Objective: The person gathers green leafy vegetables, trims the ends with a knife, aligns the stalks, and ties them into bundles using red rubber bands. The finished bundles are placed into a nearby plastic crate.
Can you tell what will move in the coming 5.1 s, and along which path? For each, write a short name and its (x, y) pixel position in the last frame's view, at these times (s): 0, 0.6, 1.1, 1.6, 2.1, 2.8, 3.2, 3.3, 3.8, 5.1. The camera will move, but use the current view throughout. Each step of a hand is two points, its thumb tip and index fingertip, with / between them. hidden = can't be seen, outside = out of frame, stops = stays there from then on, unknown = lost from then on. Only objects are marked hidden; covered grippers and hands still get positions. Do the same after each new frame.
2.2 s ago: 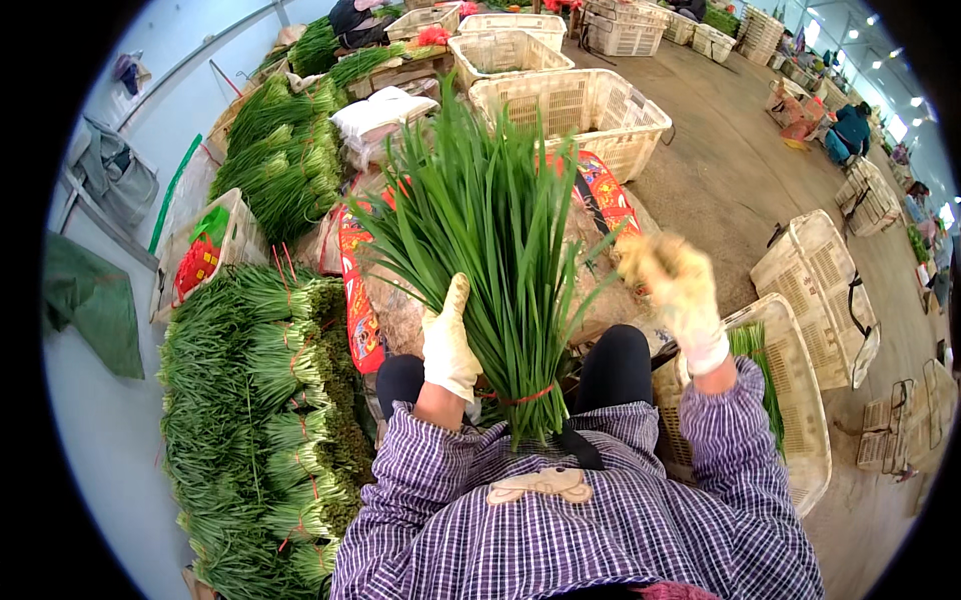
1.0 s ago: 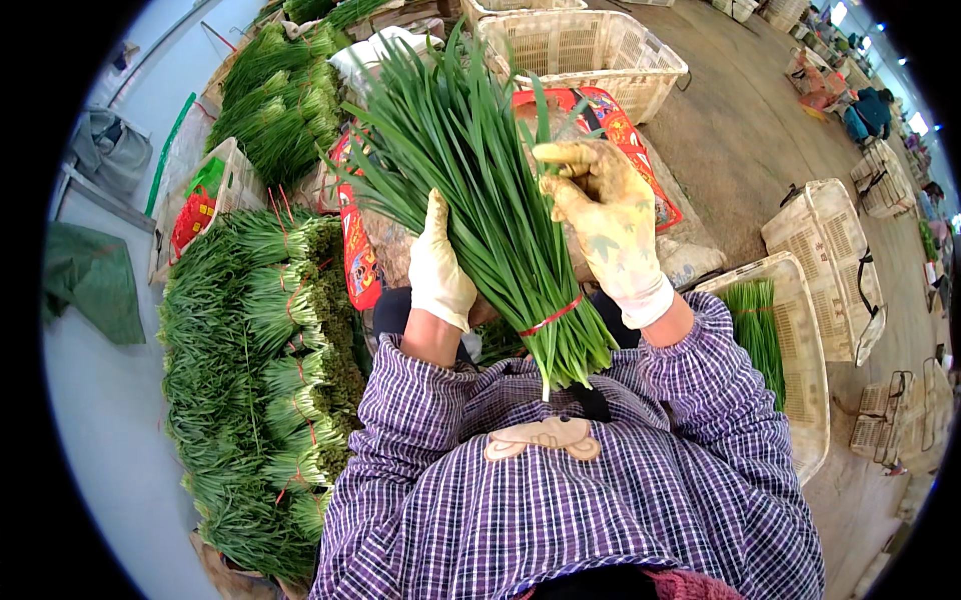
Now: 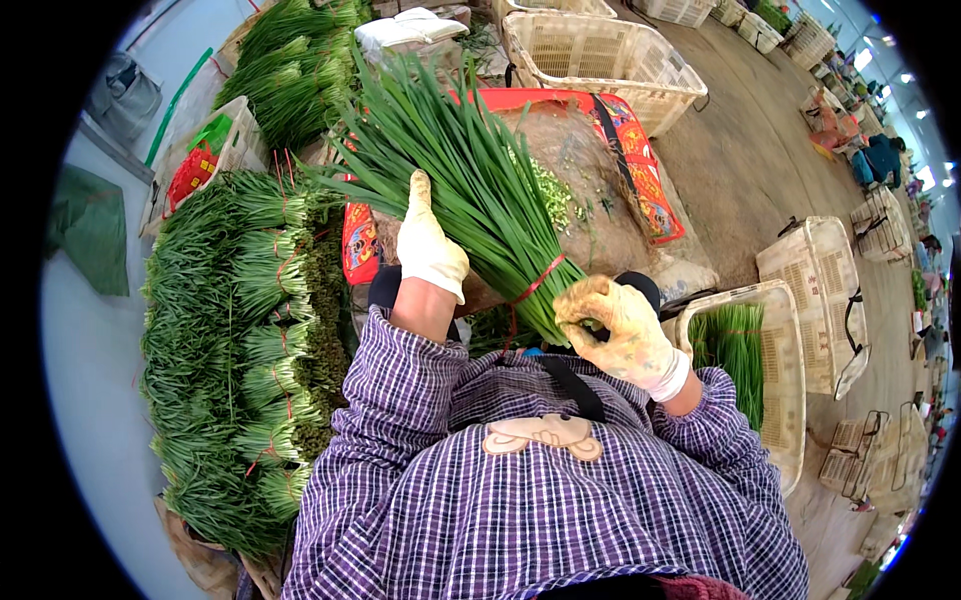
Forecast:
bundle of green chives tied with a red band: (473, 198) (435, 185) (456, 189) (433, 187) (409, 197) (395, 199) (292, 238) (299, 235) (375, 198) (430, 189)
left hand: (419, 171)/(433, 170) (375, 167)/(395, 162) (423, 167)/(435, 162) (375, 163)/(394, 166) (337, 185)/(358, 176) (319, 195)/(341, 181) (224, 261)/(241, 238) (225, 257)/(243, 233) (294, 201)/(319, 180) (363, 189)/(391, 167)
right hand: (571, 325)/(574, 316) (596, 317)/(592, 282) (516, 221)/(523, 222) (576, 314)/(586, 300) (620, 318)/(616, 307) (605, 321)/(609, 308) (662, 312)/(660, 299) (612, 300)/(609, 275) (542, 303)/(548, 294) (544, 284)/(551, 274)

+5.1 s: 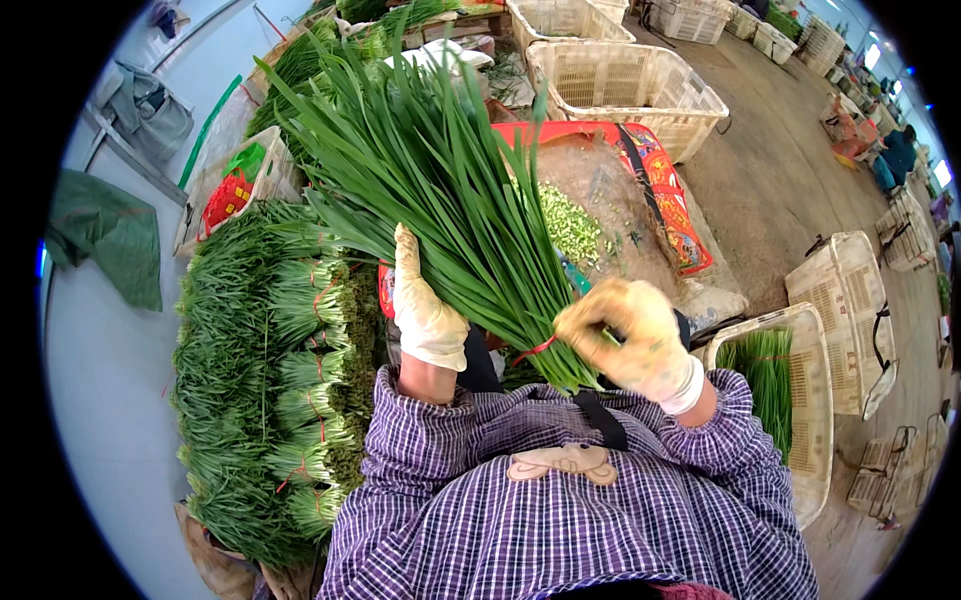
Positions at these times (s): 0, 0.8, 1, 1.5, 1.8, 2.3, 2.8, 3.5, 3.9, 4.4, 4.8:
bundle of green chives tied with a red band: (463, 232) (492, 248) (507, 250) (501, 252) (571, 252) (569, 231) (589, 223) (559, 239) (573, 239) (566, 243) (560, 232)
left hand: (399, 233)/(425, 211) (427, 232)/(454, 219) (441, 231)/(471, 216) (446, 213)/(463, 202) (390, 318)/(463, 305) (508, 242)/(562, 236) (574, 261)/(567, 243) (539, 247)/(533, 230) (558, 248)/(553, 232) (562, 245)/(554, 231) (553, 240)/(543, 221)
right hand: (569, 326)/(575, 317) (598, 250)/(603, 226) (578, 226)/(567, 211) (548, 355)/(571, 284) (640, 303)/(594, 306) (599, 324)/(599, 278) (618, 194)/(624, 174) (802, 228)/(790, 215) (653, 217)/(649, 200) (621, 282)/(609, 268) (578, 294)/(579, 232)

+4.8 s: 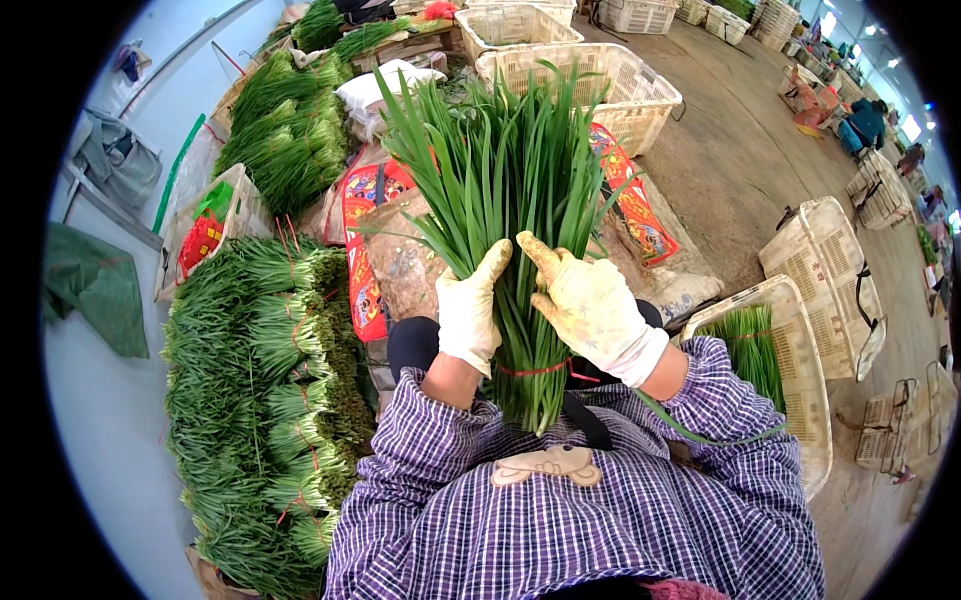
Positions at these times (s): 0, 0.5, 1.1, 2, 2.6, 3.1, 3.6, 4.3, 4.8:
bundle of green chives tied with a red band: (514, 240) (470, 253) (491, 265) (441, 249) (434, 242) (436, 255) (441, 261) (392, 262) (383, 264)
left hand: (508, 249)/(496, 231) (441, 244)/(439, 235) (449, 241)/(464, 233) (377, 260)/(397, 239) (371, 264)/(389, 240) (374, 256)/(393, 237) (377, 261)/(395, 241) (339, 270)/(353, 252) (334, 274)/(347, 257)
right hand: (539, 298)/(532, 237) (715, 362)/(669, 344) (546, 321)/(561, 316) (557, 348)/(563, 335) (543, 344)/(549, 343) (547, 358)/(555, 340) (547, 372)/(558, 368) (520, 362)/(512, 343) (576, 351)/(580, 343)

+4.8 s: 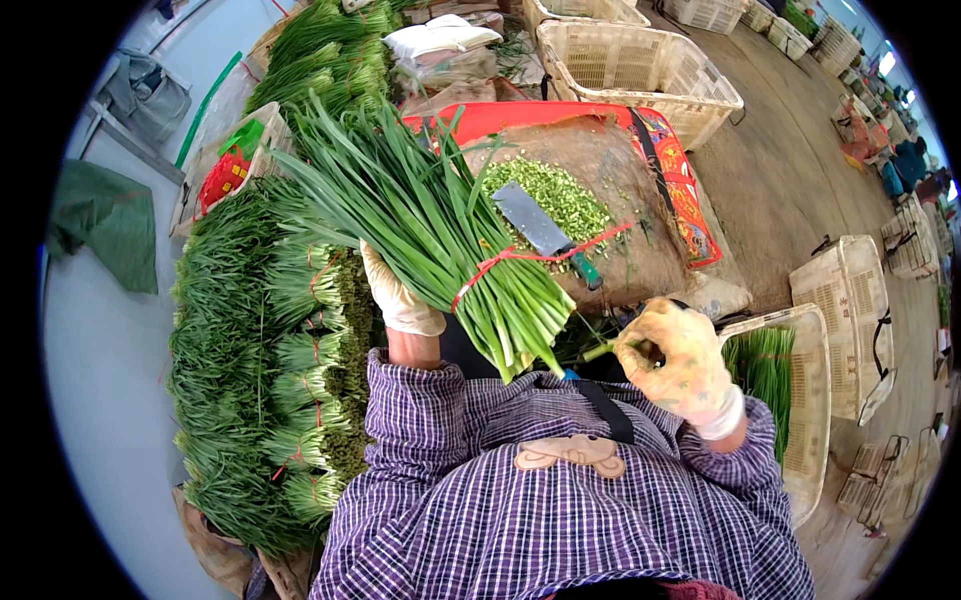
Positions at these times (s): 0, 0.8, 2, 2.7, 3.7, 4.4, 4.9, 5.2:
bundle of green chives tied with a red band: (423, 222) (454, 230) (440, 221) (443, 218) (442, 201) (500, 228) (583, 213) (617, 268)
left hand: (368, 226)/(384, 210) (387, 221)/(407, 205) (374, 219)/(396, 197) (383, 217)/(404, 199) (416, 207)/(414, 188) (418, 203)/(443, 183) (442, 296)/(354, 269) (599, 324)/(638, 222)
right hand: (623, 348)/(631, 342) (619, 255)/(627, 253) (580, 330)/(578, 312) (570, 344)/(577, 334) (554, 317)/(566, 317) (571, 272)/(546, 275) (658, 233)/(619, 252) (670, 243)/(616, 245)

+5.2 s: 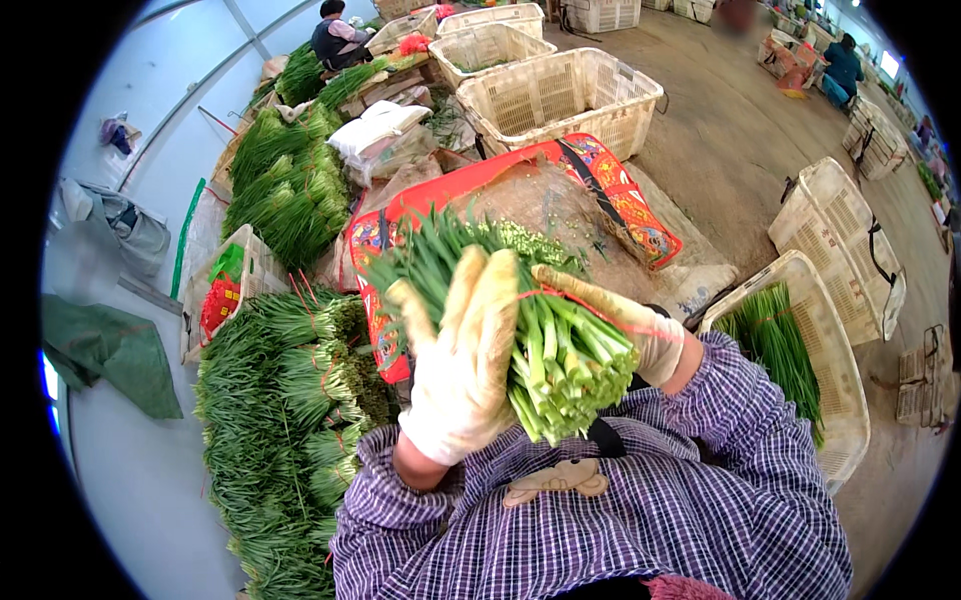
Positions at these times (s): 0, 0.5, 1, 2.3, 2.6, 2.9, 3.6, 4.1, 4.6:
bundle of green chives tied with a red band: (526, 312) (571, 355) (569, 360) (520, 338) (467, 347) (506, 341) (858, 308) (814, 376) (760, 376)
left hand: (539, 361)/(508, 275) (576, 425)/(562, 277) (574, 433)/(562, 285) (524, 354)/(495, 256) (363, 323)/(364, 309) (409, 269)/(421, 231) (651, 427)/(654, 347) (582, 377)/(580, 347) (585, 371)/(580, 352)
right hand: (567, 273)/(524, 291) (628, 267)/(611, 243) (602, 323)/(593, 294) (547, 357)/(535, 269) (634, 336)/(644, 307) (539, 393)/(543, 257) (863, 335)/(869, 306) (799, 387)/(819, 375) (730, 364)/(751, 358)

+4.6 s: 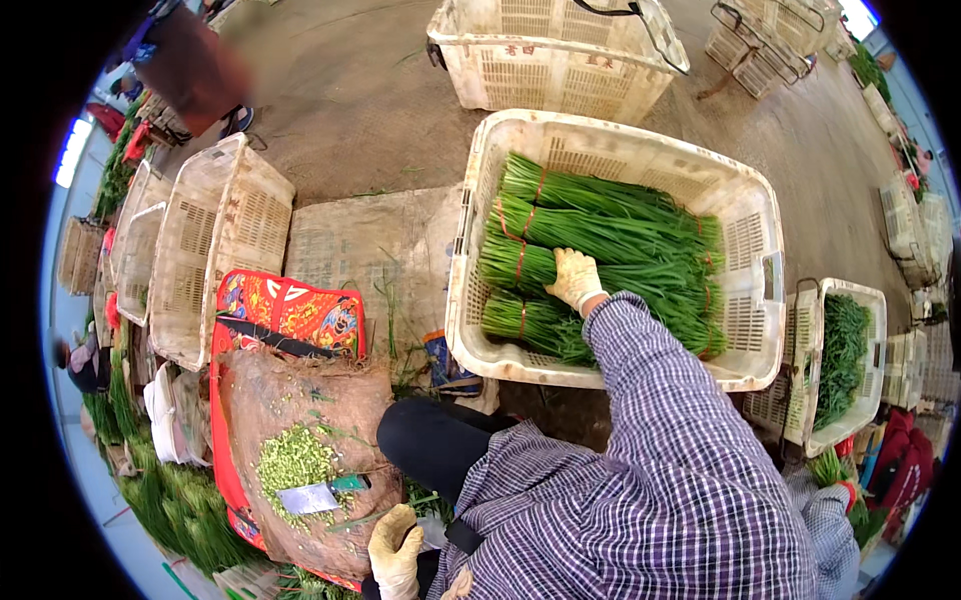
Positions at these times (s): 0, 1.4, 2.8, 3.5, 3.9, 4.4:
right hand: (546, 287)/(559, 255) (612, 236)/(611, 233) (626, 414)/(605, 408) (606, 337)/(602, 340) (604, 348)/(597, 338) (585, 361)/(583, 360)

